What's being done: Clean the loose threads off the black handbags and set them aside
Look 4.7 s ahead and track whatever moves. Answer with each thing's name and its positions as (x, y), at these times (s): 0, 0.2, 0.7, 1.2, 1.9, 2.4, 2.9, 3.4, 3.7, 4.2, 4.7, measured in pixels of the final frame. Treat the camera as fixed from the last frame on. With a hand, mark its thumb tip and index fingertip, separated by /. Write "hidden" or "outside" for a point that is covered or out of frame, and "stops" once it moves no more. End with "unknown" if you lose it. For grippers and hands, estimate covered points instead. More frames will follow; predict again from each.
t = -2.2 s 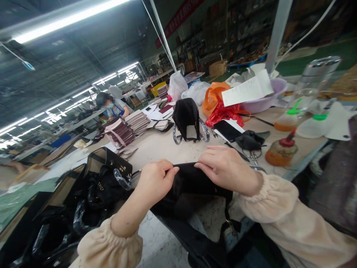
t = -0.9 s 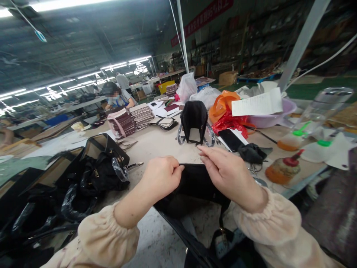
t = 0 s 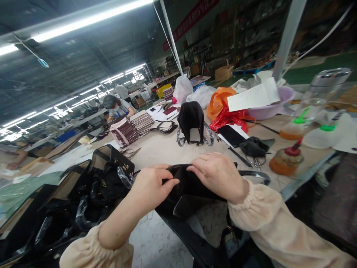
black handbag: (200, 214) (202, 215) (213, 210) (211, 210) (212, 210) (213, 212) (212, 212) (212, 217) (221, 218) stops
left hand: (177, 179)/(172, 187) (177, 174)/(172, 184) (183, 165)/(176, 176) (184, 165)/(177, 176) (184, 163)/(176, 173) (183, 163)/(177, 174) (183, 166)/(176, 176) (178, 183)/(174, 186) (189, 178)/(182, 181) (186, 166)/(180, 176) (186, 166)/(178, 177)
right hand: (191, 168)/(197, 170) (197, 168)/(202, 171) (205, 166)/(211, 169) (205, 164)/(212, 168) (204, 165)/(212, 169) (195, 165)/(200, 168) (192, 165)/(198, 171) (195, 167)/(200, 173) (202, 166)/(207, 171) stops

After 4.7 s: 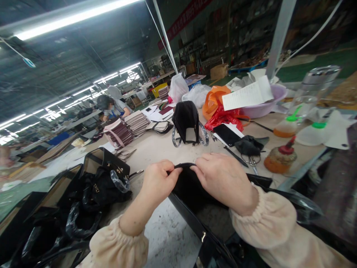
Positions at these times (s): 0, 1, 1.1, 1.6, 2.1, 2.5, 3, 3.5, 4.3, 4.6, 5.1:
black handbag: (216, 220) (212, 221) (212, 221) (212, 219) (212, 222) (208, 239) outside outside (213, 266) (208, 263) (203, 256)
left hand: (180, 168)/(172, 180) (180, 169)/(173, 180) (180, 169)/(174, 180) (181, 175)/(176, 183) (182, 176)/(177, 175) (168, 196)/(162, 162) (160, 207)/(169, 176) (175, 199)/(180, 192) (186, 187)/(187, 191) (184, 186)/(183, 190) (182, 187)/(182, 192)
right hand: (196, 167)/(202, 172) (190, 167)/(193, 171) (190, 166)/(194, 172) (190, 165)/(194, 171) (188, 167)/(193, 171) (184, 168)/(191, 168) (192, 187)/(200, 186) (203, 190)/(208, 192) (208, 189)/(215, 195) (200, 192)/(199, 184) (195, 187)/(202, 189)

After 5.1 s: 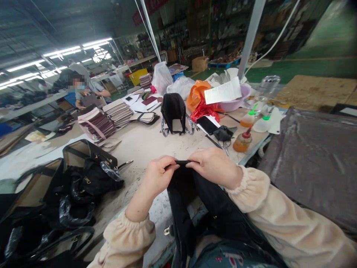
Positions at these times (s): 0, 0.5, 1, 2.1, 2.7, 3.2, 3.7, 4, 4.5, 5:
black handbag: (195, 205) (198, 203) (200, 203) (202, 201) (201, 201) (193, 204) stops
left hand: (178, 165)/(178, 169) (179, 164)/(179, 167) (179, 161)/(179, 165) (179, 161)/(178, 165) (176, 164)/(177, 165) (166, 172)/(166, 174) (164, 166)/(160, 175) (164, 166)/(161, 175) (165, 165)/(163, 171) (167, 165)/(171, 161)
right hand: (188, 164)/(193, 165) (189, 161)/(194, 164) (190, 161)/(196, 165) (187, 160)/(193, 164) (183, 160)/(189, 164) stops

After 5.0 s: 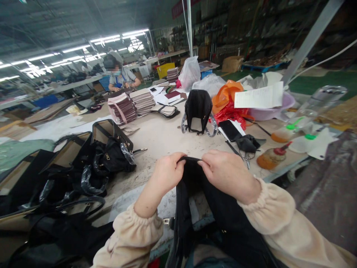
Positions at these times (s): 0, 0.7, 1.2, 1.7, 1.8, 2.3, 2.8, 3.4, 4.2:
right hand: (202, 161)/(207, 168) (197, 156)/(204, 161) (198, 156)/(197, 154) (189, 158)/(189, 158) (188, 158)/(189, 158) (186, 155)/(187, 157) (189, 159)/(190, 158) (189, 154)/(190, 157) (194, 159)/(195, 158)

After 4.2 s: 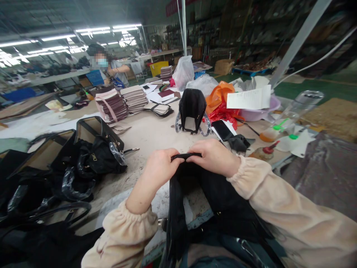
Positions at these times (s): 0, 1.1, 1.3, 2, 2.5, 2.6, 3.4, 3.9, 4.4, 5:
left hand: (182, 160)/(180, 162) (182, 156)/(183, 158) (183, 159)/(185, 154) (185, 159)/(187, 155) (190, 152)/(183, 161) (190, 152)/(183, 161) (180, 154)/(178, 157) (177, 153)/(174, 157) (179, 149)/(178, 158) (180, 153)/(178, 156)
right hand: (189, 159)/(190, 158) (188, 155)/(192, 158) (190, 156)/(193, 158) (196, 155)/(197, 156) (195, 154)/(198, 157) (195, 153)/(198, 156) (195, 154)/(197, 157) (188, 153)/(190, 155) (203, 145)/(201, 153) (203, 153)/(204, 153)

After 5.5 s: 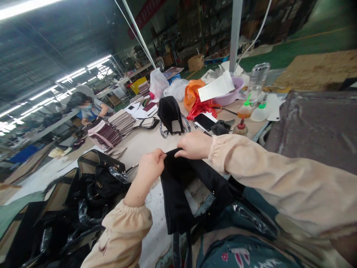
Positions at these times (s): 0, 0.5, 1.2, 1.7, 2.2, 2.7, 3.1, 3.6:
left hand: (164, 155)/(163, 158) (162, 156)/(159, 160) (165, 162)/(158, 172) (167, 162)/(161, 169) (167, 170)/(168, 170) stops
right hand: (176, 153)/(182, 150) (176, 151)/(179, 150) (179, 151)/(183, 150) (174, 158)/(176, 150) (160, 159)/(161, 157) (163, 158)/(166, 158) (162, 159)/(163, 160) (167, 162)/(167, 159)

